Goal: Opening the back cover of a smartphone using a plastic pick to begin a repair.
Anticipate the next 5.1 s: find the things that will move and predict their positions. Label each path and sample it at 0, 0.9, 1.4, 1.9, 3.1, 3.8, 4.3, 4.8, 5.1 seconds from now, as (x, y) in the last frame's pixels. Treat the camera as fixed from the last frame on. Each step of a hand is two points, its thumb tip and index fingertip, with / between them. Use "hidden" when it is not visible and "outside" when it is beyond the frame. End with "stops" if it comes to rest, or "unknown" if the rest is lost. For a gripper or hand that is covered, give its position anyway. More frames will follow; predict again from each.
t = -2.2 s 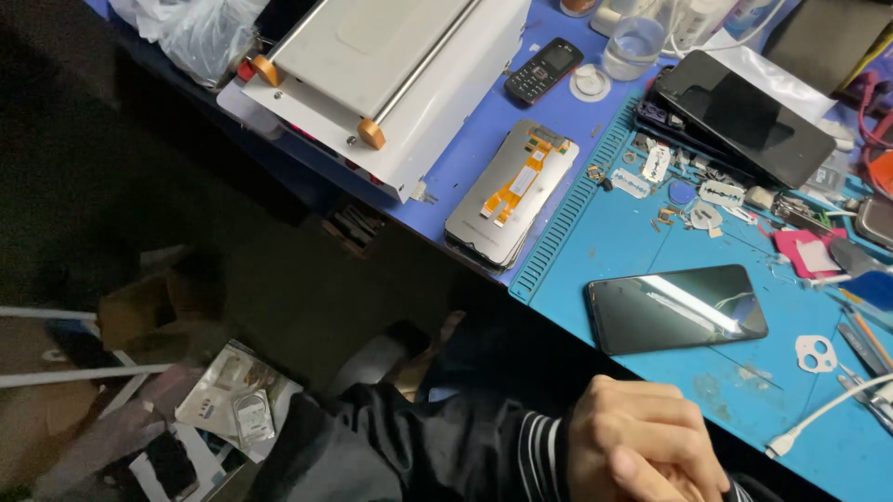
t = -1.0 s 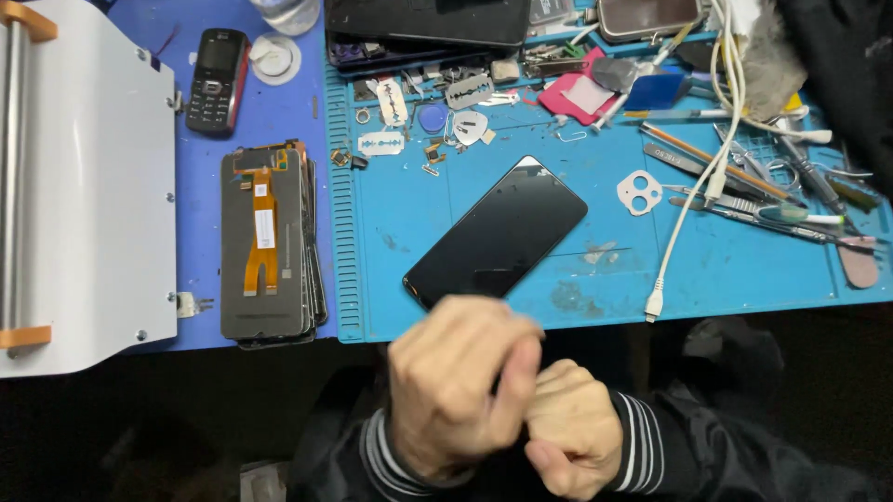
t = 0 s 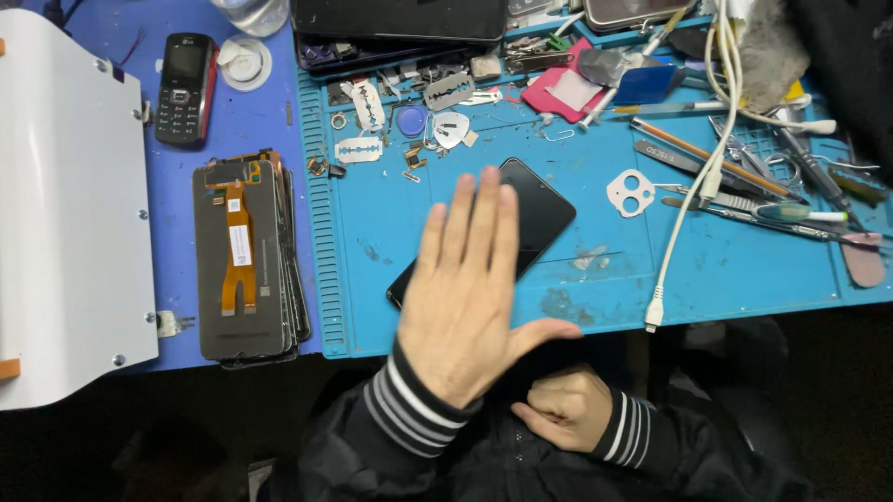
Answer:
dark gray smartphone: (502, 234) (502, 234) (447, 266) (497, 252) (535, 164) (525, 164) (494, 147) (496, 142) (501, 140)
left hand: (592, 334)/(513, 186) (513, 283)/(467, 230) (401, 329)/(397, 280) (406, 345)/(431, 316) (418, 135)/(413, 93) (386, 127)/(416, 87) (360, 113)/(449, 85) (380, 108)/(513, 97) (393, 101)/(541, 93)
right hand: (517, 406)/(559, 419) (526, 410)/(558, 423) (510, 399)/(518, 360) (528, 328)/(557, 304) (608, 245)/(576, 239) (592, 243)/(570, 224) (509, 225)/(487, 215) (482, 243)/(481, 239) (515, 236)/(501, 192)

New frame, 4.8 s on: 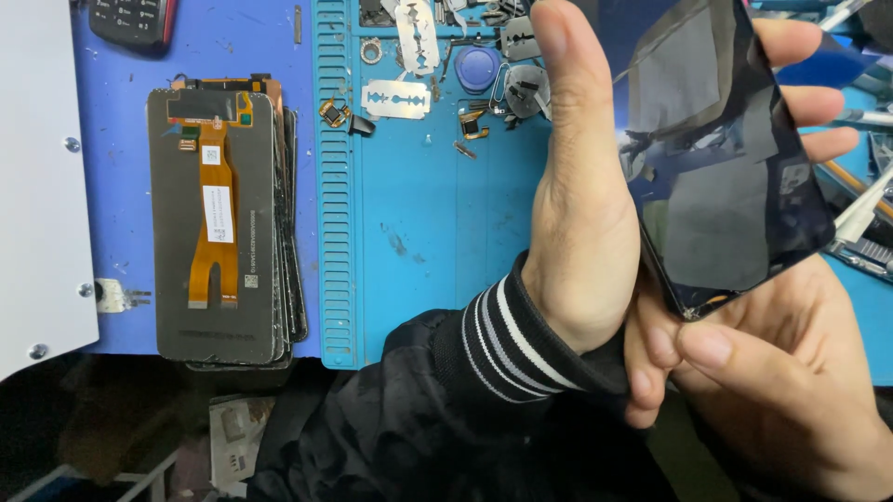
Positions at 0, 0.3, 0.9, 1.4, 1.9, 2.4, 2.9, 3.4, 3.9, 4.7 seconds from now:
dark gray smartphone: (712, 132) (716, 127) (662, 260) (660, 310) (567, 340) (671, 297) (641, 300) (642, 373) (600, 419) (587, 403)
left hand: (518, 32)/(740, 41) (531, 18)/(834, 52) (760, 342)/(698, 24) (407, 322)/(705, 40) (507, 299)/(566, 240) (700, 358)/(634, 277) (685, 396)/(658, 229) (637, 273)/(639, 190) (653, 352)/(653, 224) (634, 341)/(646, 221)
right hand: (684, 330)/(633, 283) (755, 335)/(669, 205) (752, 385)/(737, 334) outside/(730, 283) (644, 418)/(741, 355) (746, 325)/(771, 288) (671, 383)/(699, 277) outside/(680, 410) (795, 226)/(812, 115) (777, 97)/(741, 85)

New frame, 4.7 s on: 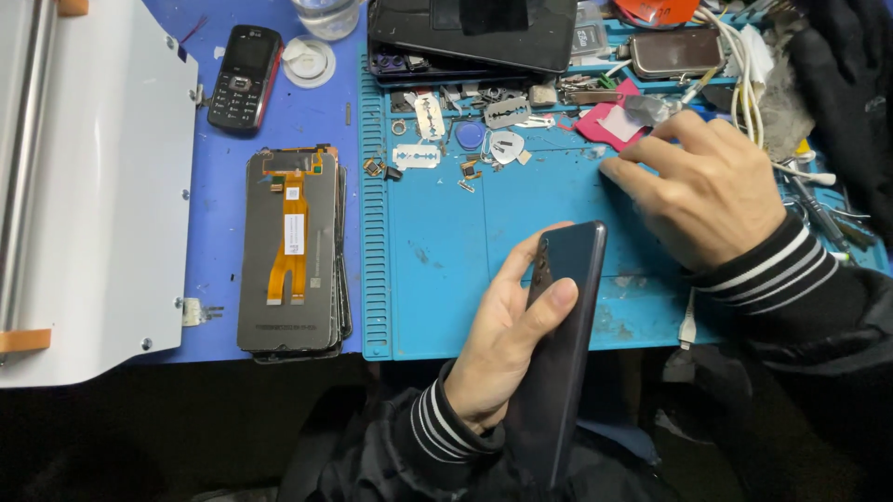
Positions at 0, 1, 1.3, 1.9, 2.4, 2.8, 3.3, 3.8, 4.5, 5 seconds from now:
dark gray smartphone: (555, 356) (559, 353) (558, 365) (554, 359) (558, 317) (558, 310) (564, 301) (564, 304) (547, 305) (521, 334)
metal paperclip SIM ejector: hidden hidden hidden hidden (600, 175) (650, 225) (613, 222) (611, 218) hidden hidden
left hand: (570, 284)/(571, 232) (573, 299)/(574, 239) (573, 302)/(575, 242) (562, 281)/(557, 223) (596, 275)/(542, 190) (595, 275)/(544, 187) (596, 268)/(551, 184) (597, 272)/(551, 184) (568, 266)/(496, 191) (529, 305)/(452, 230)
right hand: (627, 161)/(608, 157) (503, 153)/(503, 134) (507, 156)/(504, 143) (523, 154)/(521, 140) (626, 181)/(610, 170) (650, 215)/(675, 220) (616, 215)/(646, 221) (612, 211)/(633, 218) (586, 255)/(585, 249) (555, 243)/(534, 217)

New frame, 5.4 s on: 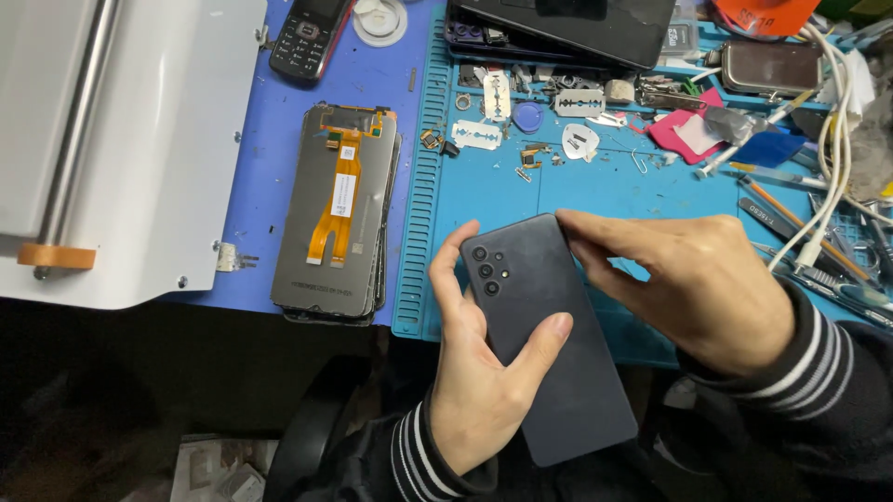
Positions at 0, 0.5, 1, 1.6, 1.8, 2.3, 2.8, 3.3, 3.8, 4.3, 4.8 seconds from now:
dark gray smartphone: (548, 339) (544, 334) (542, 337) (540, 337) (539, 335) (536, 339) (455, 366) (508, 349) (643, 280) (637, 251) (639, 318)
black SIM card tray: hidden hidden hidden (555, 238) (559, 233) (568, 222) (510, 204) stops
left hand: (562, 319)/(481, 226) (554, 321)/(474, 235) (557, 325)/(483, 237) (549, 321)/(475, 252) (547, 321)/(474, 253) (540, 328)/(467, 260) (416, 306)/(483, 228) (543, 276)/(620, 331) (606, 316)/(577, 247) (620, 257)/(572, 202) (640, 355)/(566, 275)
right hand: (586, 251)/(561, 221) (598, 216)/(573, 203) (563, 246)/(555, 258) (567, 247)/(568, 253) (552, 241)/(547, 251) (587, 211)/(584, 229) (523, 208)/(522, 175) (594, 290)/(540, 231) (748, 319)/(757, 283) (751, 299)/(747, 267) (796, 337)/(740, 300)

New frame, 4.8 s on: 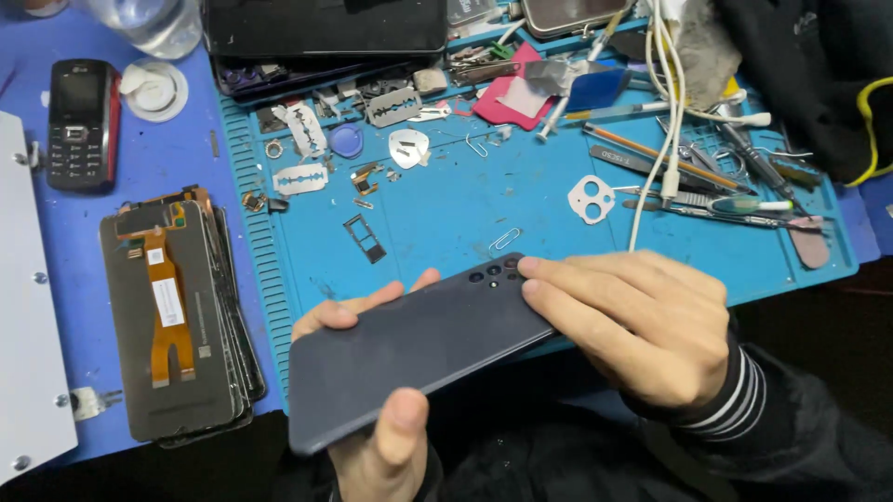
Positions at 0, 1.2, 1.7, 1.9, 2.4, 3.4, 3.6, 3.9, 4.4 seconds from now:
dark gray smartphone: (426, 349) (359, 356) (337, 356) (315, 361) (324, 363) (303, 348) (296, 344) (237, 336) (229, 323)
metal paperclip SIM ejector: (504, 238) (490, 238) hidden hidden hidden (574, 173) stops
left hand: (404, 404)/(361, 320) (339, 319)/(319, 255) (295, 313)/(310, 271) (277, 315)/(310, 301) (287, 316)/(316, 290) (279, 334)/(297, 283) (264, 329)/(295, 309) (276, 358)/(315, 356) (244, 311)/(291, 340)
right hand: (572, 317)/(533, 286) (508, 227)/(492, 226) (560, 178)/(552, 157) (570, 198)/(554, 172) (551, 179)/(515, 137) unknown

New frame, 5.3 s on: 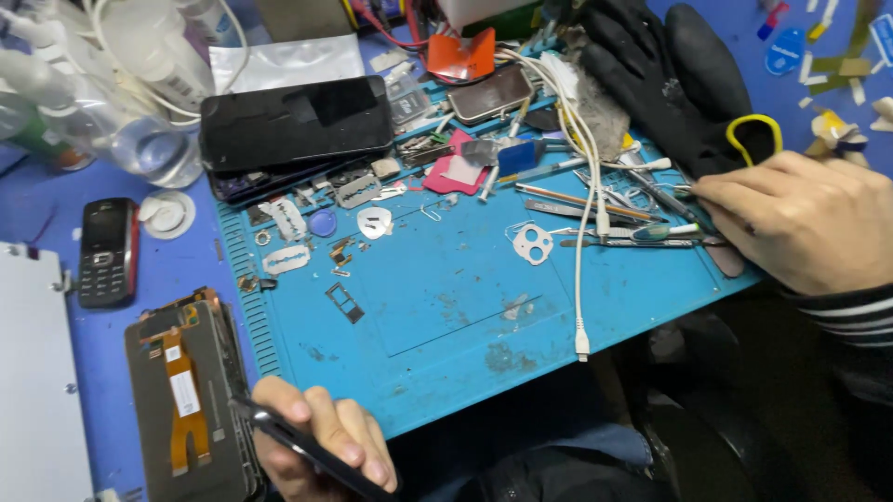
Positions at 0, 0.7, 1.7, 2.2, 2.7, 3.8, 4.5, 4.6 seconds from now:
dark gray smartphone: (318, 452) (357, 457) (359, 473) (350, 472) (347, 457) (356, 374) (339, 353) (332, 341)
white charging cable: (593, 174) (593, 174) (573, 107) (563, 111) (562, 111) (562, 111) hidden hidden
small thin dark prying pick: hidden (549, 288) hidden hidden (487, 275) (467, 295) (462, 287) (426, 291)
left hand: (278, 455)/(305, 422) (319, 413)/(326, 379) (321, 434)/(322, 390) (329, 428)/(332, 384) (309, 393)/(311, 346) (305, 329)/(331, 291) (248, 322)/(312, 303) (249, 316)/(304, 304)
right hand: (704, 193)/(706, 185) (562, 293)/(562, 283) (564, 180)/(577, 167) (579, 181)/(594, 168) (506, 275)/(503, 267) (475, 292)/(466, 275) (459, 283)/(467, 278) (429, 285)/(431, 281)

